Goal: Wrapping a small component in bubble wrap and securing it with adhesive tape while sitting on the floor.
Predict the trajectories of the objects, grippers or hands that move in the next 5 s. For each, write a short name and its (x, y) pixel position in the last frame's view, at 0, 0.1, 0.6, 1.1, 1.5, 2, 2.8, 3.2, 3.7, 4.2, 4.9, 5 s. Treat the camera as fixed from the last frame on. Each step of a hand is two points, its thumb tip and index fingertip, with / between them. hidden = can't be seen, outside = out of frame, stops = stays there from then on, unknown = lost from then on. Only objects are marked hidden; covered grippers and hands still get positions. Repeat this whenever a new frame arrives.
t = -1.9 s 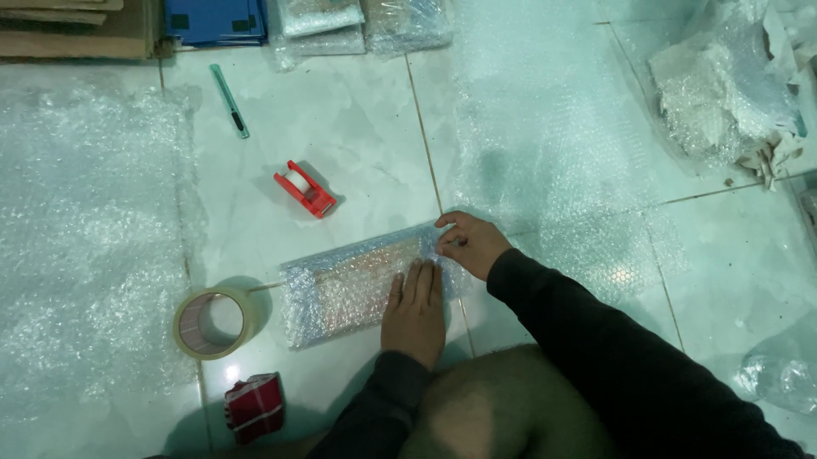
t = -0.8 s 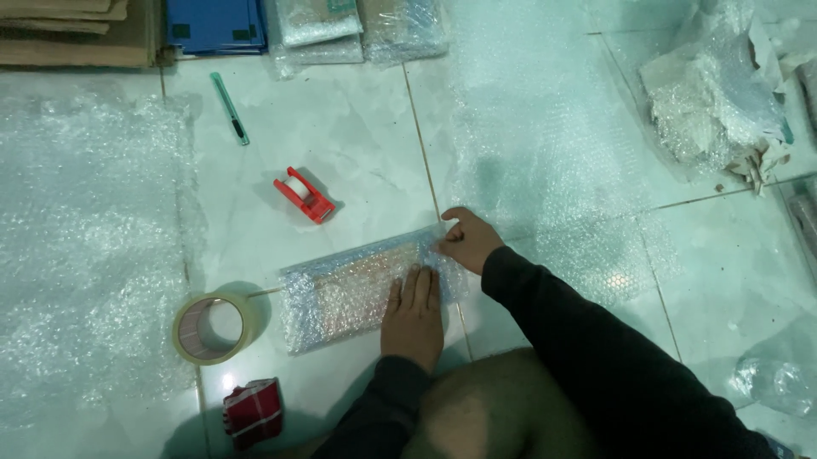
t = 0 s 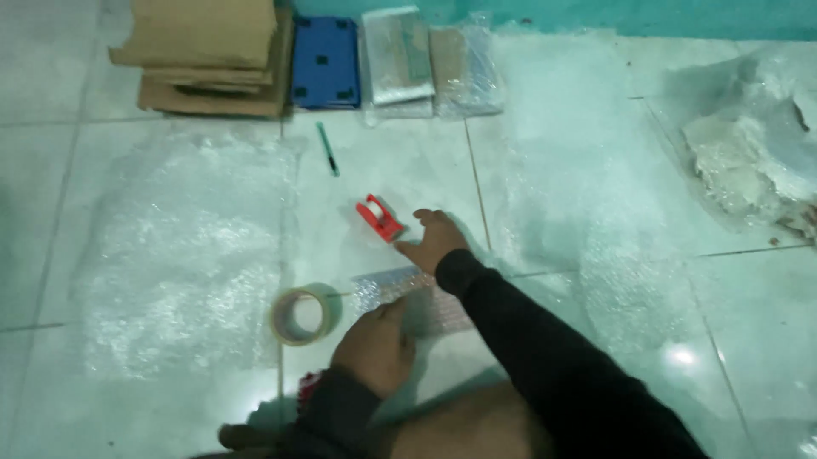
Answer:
red tape dispenser: (379, 218) (379, 218) (383, 220) (379, 292) (381, 279) (371, 270) (367, 268) (367, 266) (364, 265) (358, 259) (368, 212) (369, 221)
left hand: (405, 344)/(404, 300) (382, 332)/(379, 296) (365, 268)/(338, 229) (385, 344)/(347, 253) (387, 314)/(356, 247) (378, 308)/(341, 233) (381, 308)/(335, 236) (384, 304)/(334, 237) (386, 303)/(331, 240) (374, 293)/(329, 239) (348, 309)/(347, 294) (353, 299)/(348, 289)
right hand: (401, 246)/(418, 217) (385, 245)/(402, 213) (380, 241)/(404, 230) (396, 340)/(396, 311) (401, 299)/(394, 306) (391, 303)/(388, 313) (388, 303)/(386, 312) (388, 297)/(387, 308) (384, 293)/(390, 298) (372, 282)/(414, 208) (363, 225)/(383, 179) (364, 224)/(371, 201)

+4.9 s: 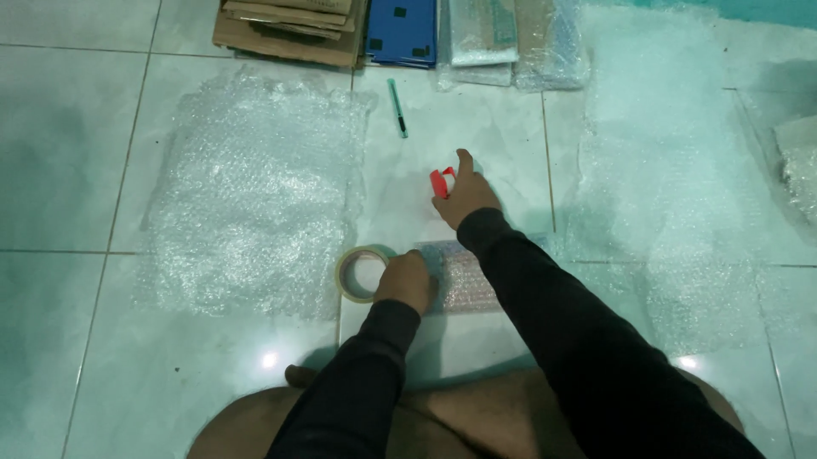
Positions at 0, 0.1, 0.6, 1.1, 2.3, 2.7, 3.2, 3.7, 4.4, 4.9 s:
red tape dispenser: (443, 184) (447, 193) (447, 201) stops
bubble-wrapped flat component: (472, 277) (472, 277) (472, 277) (472, 277) (482, 278) (480, 278) (482, 274) (483, 277) (484, 278) (488, 281)
left hand: (418, 278)/(415, 263) (426, 269)/(419, 259) (461, 250)/(470, 238) (466, 253)/(473, 256) (464, 345)/(467, 305) (463, 342)/(463, 299) (464, 338)/(465, 297) (467, 341)/(462, 296) (459, 343)/(466, 299) (463, 345)/(463, 303)
right hand: (440, 196)/(464, 151) (444, 195)/(453, 172) (487, 251)/(481, 242) (471, 269)/(483, 231) (462, 266)/(454, 243) (454, 272)/(445, 243) (451, 269)/(443, 240) (451, 272)/(441, 246) (451, 268)/(443, 240) (447, 271)/(444, 238)

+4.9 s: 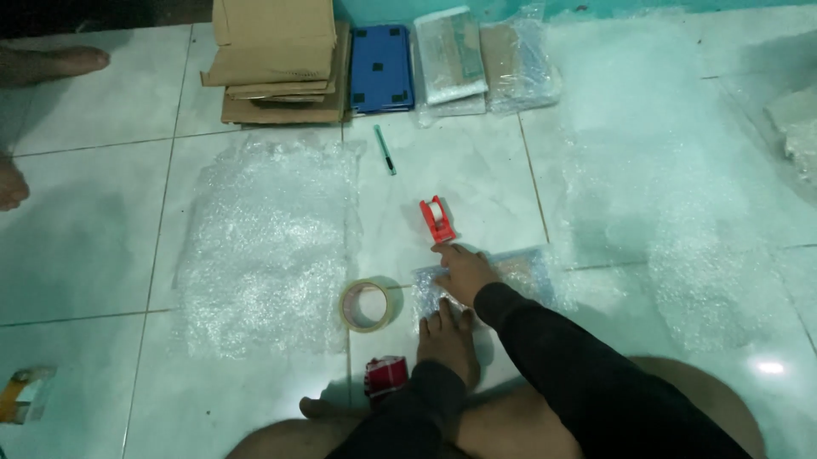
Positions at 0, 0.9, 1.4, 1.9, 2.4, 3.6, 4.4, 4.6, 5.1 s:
bubble-wrapped flat component: (483, 286) (496, 289) (496, 289) (496, 289) (496, 289) (535, 297) (504, 394) (504, 379) (502, 323)
left hand: (465, 350)/(461, 310) (475, 407)/(464, 378) (503, 402)/(487, 381) (614, 435)/(574, 434) (465, 363)/(443, 344) (472, 347)/(431, 324) (471, 349)/(472, 354) (480, 330)/(478, 345) (479, 287)/(471, 275)
right hand: (441, 282)/(435, 251) (497, 412)/(507, 379) outside/(537, 423) outside (527, 290)/(558, 285) (578, 264)/(572, 260) (527, 357)/(518, 339) (524, 327)/(519, 320) (522, 277)/(513, 277)

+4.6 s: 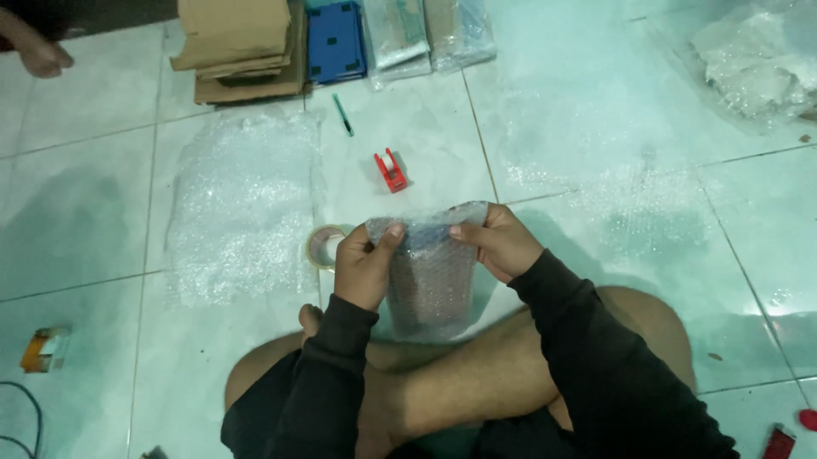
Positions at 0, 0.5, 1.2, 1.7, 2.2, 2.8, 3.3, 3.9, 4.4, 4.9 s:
red tape dispenser: (391, 171) (391, 171) (391, 171) (391, 171) (391, 171) (391, 171) (391, 171) (391, 171) (391, 171) (394, 139)
bubble-wrapped flat component: (429, 270) (450, 248) (455, 227) (458, 229) (457, 246) (453, 241) (453, 245) (456, 245) (462, 249) (462, 249)
left hand: (400, 225)/(401, 240) (422, 208)/(420, 202) (430, 206)/(421, 192) (432, 203)/(416, 189) (422, 226)/(412, 213) (445, 244)/(426, 217) (437, 249)/(438, 232) (423, 236)/(415, 227) (374, 188)/(367, 185) (384, 166)/(351, 138)
right hand: (453, 230)/(447, 224) (467, 199)/(461, 202) (476, 159)/(478, 153) (468, 159)/(468, 147) (478, 198)/(485, 170) (470, 200)/(482, 172) (472, 199)/(484, 174) (473, 198)/(486, 172) (432, 174)/(444, 155) (389, 158)/(416, 128)

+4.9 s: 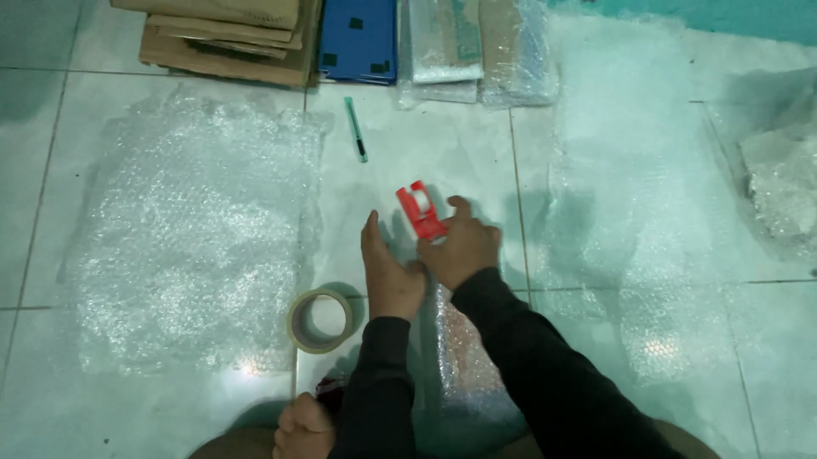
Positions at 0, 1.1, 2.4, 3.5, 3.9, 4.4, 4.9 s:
red tape dispenser: (421, 212) (479, 264) (464, 253) (458, 251) (417, 250) (376, 259) (392, 263)
bubble-wrapped flat component: (468, 346) (468, 346) (468, 346) (468, 346) (468, 346) (468, 333) (470, 315)
left hand: (412, 259)/(371, 210) (504, 296)/(468, 236) (479, 288)/(439, 224) (487, 267)/(430, 227) (458, 258)/(393, 230) (402, 276)/(345, 254) (473, 279)/(462, 270)
right hand: (415, 241)/(453, 203) (512, 274)/(506, 280) (494, 293)/(491, 305) (485, 283)/(492, 286) (488, 280)/(510, 259) (495, 274)/(520, 240) (522, 266)/(543, 219)

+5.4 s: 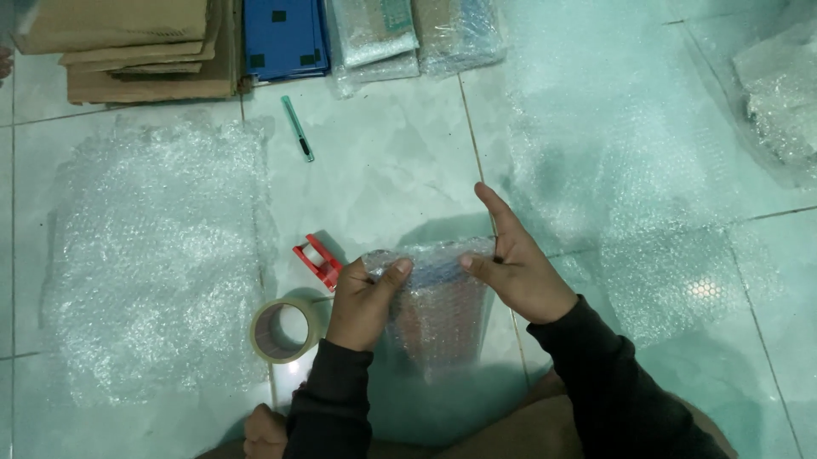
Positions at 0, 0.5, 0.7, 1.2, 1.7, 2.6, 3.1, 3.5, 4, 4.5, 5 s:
bubble-wrapped flat component: (434, 306) (436, 305) (438, 304) (440, 311) (452, 313) (447, 311) (444, 299) (446, 301) (436, 290) (467, 278) (452, 327)
left hand: (404, 265)/(406, 272) (415, 269)/(409, 275) (410, 270)/(415, 267) (405, 280)/(405, 297) (394, 314)/(412, 315) (420, 302)/(436, 280) (447, 316)/(406, 241) (424, 265)/(416, 285) (395, 260)/(399, 257) (424, 316)/(375, 246) (417, 311)/(420, 291)
right hand: (460, 263)/(482, 188) (466, 260)/(482, 188) (469, 261)/(488, 189) (486, 283)/(489, 224) (499, 287)/(510, 196) (490, 297)/(497, 195) (476, 266)/(488, 195) (468, 253)/(475, 201) (453, 261)/(513, 206) (471, 309)/(562, 216) (480, 305)/(504, 203)

